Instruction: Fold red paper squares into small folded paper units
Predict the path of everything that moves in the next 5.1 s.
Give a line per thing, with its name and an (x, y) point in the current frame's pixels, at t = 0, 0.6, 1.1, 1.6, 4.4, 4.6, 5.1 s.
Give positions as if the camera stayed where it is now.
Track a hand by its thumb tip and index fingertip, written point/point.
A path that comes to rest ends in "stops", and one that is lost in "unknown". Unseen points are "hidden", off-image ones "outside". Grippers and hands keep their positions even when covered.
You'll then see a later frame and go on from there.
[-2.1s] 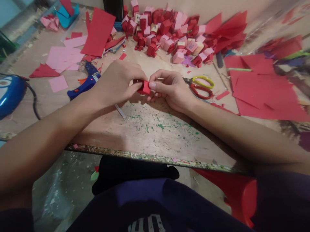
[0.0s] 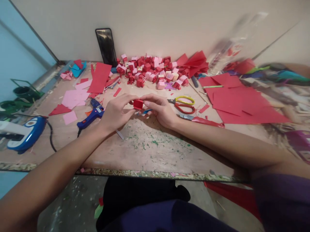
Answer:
small red folded paper box: (138, 104) (141, 111) (143, 111) (136, 94) (139, 109) (139, 109) hidden
red paper square: hidden hidden hidden hidden (196, 52) (147, 101) (143, 99)
left hand: (138, 108)/(141, 101) (138, 111)/(143, 107) (141, 113)/(144, 107) (134, 97)/(131, 89) (138, 100)/(135, 101) (142, 102)/(141, 96) (144, 101)/(142, 102)
right hand: (142, 103)/(141, 100) (141, 111)/(139, 113) (141, 112)/(139, 113) (156, 97)/(153, 95) (189, 60)/(184, 45) (158, 100)/(150, 86) (147, 106)/(151, 99)

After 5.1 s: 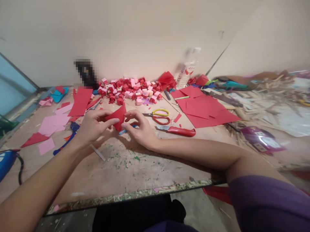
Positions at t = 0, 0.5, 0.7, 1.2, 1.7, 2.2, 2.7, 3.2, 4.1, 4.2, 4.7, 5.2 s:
red paper square: (118, 117) (121, 116) (123, 116) (122, 117) (122, 120) (122, 124) (121, 127) (121, 130) (120, 128) (120, 126) (119, 122) (117, 120)
left hand: (119, 119)/(118, 120) (121, 123)/(113, 111) (122, 122)/(119, 119) (124, 122)/(118, 126) (120, 119)/(116, 127) (121, 122)/(117, 129) (124, 124)/(115, 131) (122, 125)/(115, 133) (121, 125)/(113, 133) (120, 123)/(112, 132) (117, 119)/(112, 127) (115, 115)/(111, 124)
right hand: (122, 124)/(124, 116) (122, 120)/(122, 115) (122, 119)/(123, 114) (120, 119)/(122, 122) (118, 122)/(120, 124) (119, 121)/(122, 128) (118, 121)/(121, 129) (120, 119)/(124, 129) (118, 121)/(125, 133) (113, 127)/(125, 138) (112, 133)/(120, 142) (112, 134)/(119, 140)

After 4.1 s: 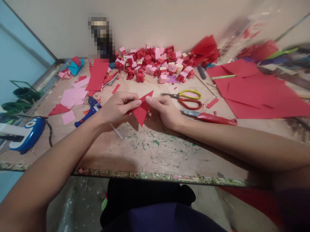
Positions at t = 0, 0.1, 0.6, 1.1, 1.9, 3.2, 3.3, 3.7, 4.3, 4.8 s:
red paper square: (143, 108) (143, 106) (142, 100) (139, 97) (138, 81) (139, 98) (138, 99) (141, 98) (145, 96) (145, 90)
left hand: (144, 104)/(134, 112) (144, 102)/(133, 111) (140, 96)/(133, 106) (138, 91)/(132, 103) (132, 82)/(129, 88) (145, 98)/(133, 101) (146, 98)/(135, 101) (138, 92)/(128, 96) (134, 109)/(143, 106) (141, 102)/(141, 101)
right hand: (142, 98)/(147, 114) (136, 106)/(147, 120) (133, 112)/(140, 124) (134, 114)/(140, 122) (142, 92)/(143, 109) (136, 113)/(133, 104) (135, 115)/(133, 105) (141, 102)/(139, 100) (144, 99)/(144, 98) (146, 95)/(145, 91)

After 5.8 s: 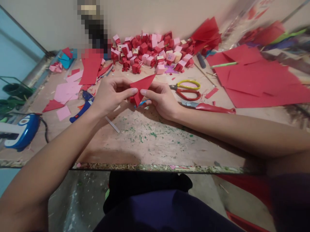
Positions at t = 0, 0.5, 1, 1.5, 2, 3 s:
red paper square: (141, 88) (142, 88) (141, 89) (141, 92) (141, 94) (139, 99)
left hand: (141, 90)/(136, 90) (140, 90)/(134, 92) (140, 91)/(136, 96) (139, 93)/(130, 103) (141, 94)/(128, 101) (139, 92)/(126, 102)
right hand: (139, 90)/(136, 87) (138, 90)/(135, 89) (137, 92)/(135, 92) (136, 97)/(135, 97) (135, 98)/(135, 98) (140, 86)/(140, 97)

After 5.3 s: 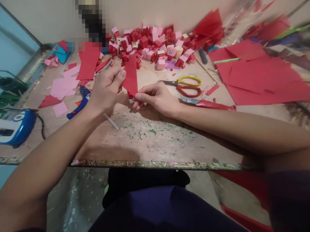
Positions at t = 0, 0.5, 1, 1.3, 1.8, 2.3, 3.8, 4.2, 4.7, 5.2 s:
red paper square: (131, 77) (129, 75) (128, 75) (134, 82) (136, 82) (133, 85) (136, 82) (136, 82) (137, 82) (133, 76)
right hand: (131, 94)/(134, 103) (130, 94)/(133, 101) (131, 94)/(135, 101) (133, 91)/(135, 99) (136, 87)/(138, 92) (132, 97)/(127, 86) (138, 81)/(137, 82) (137, 83)/(136, 82) (138, 84)/(137, 83) (138, 84)/(136, 81)

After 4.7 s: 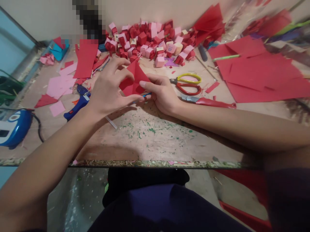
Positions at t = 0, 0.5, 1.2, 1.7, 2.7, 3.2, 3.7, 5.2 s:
red paper square: (135, 79) (131, 74) (135, 83) (135, 85) (136, 87) (136, 88) (134, 87) (132, 86)
left hand: (143, 99)/(132, 84) (139, 83)/(127, 79) (143, 83)/(130, 67) (139, 78)/(132, 85) (138, 76)/(132, 86) (139, 76)/(130, 85) (138, 74)/(131, 83) (132, 71)/(129, 79)
right hand: (136, 82)/(135, 81) (136, 81)/(134, 78) (134, 82)/(134, 82) (133, 84)/(134, 88) (131, 89)/(135, 94) (131, 90)/(137, 96) (130, 92)/(134, 97) (129, 90)/(136, 98)

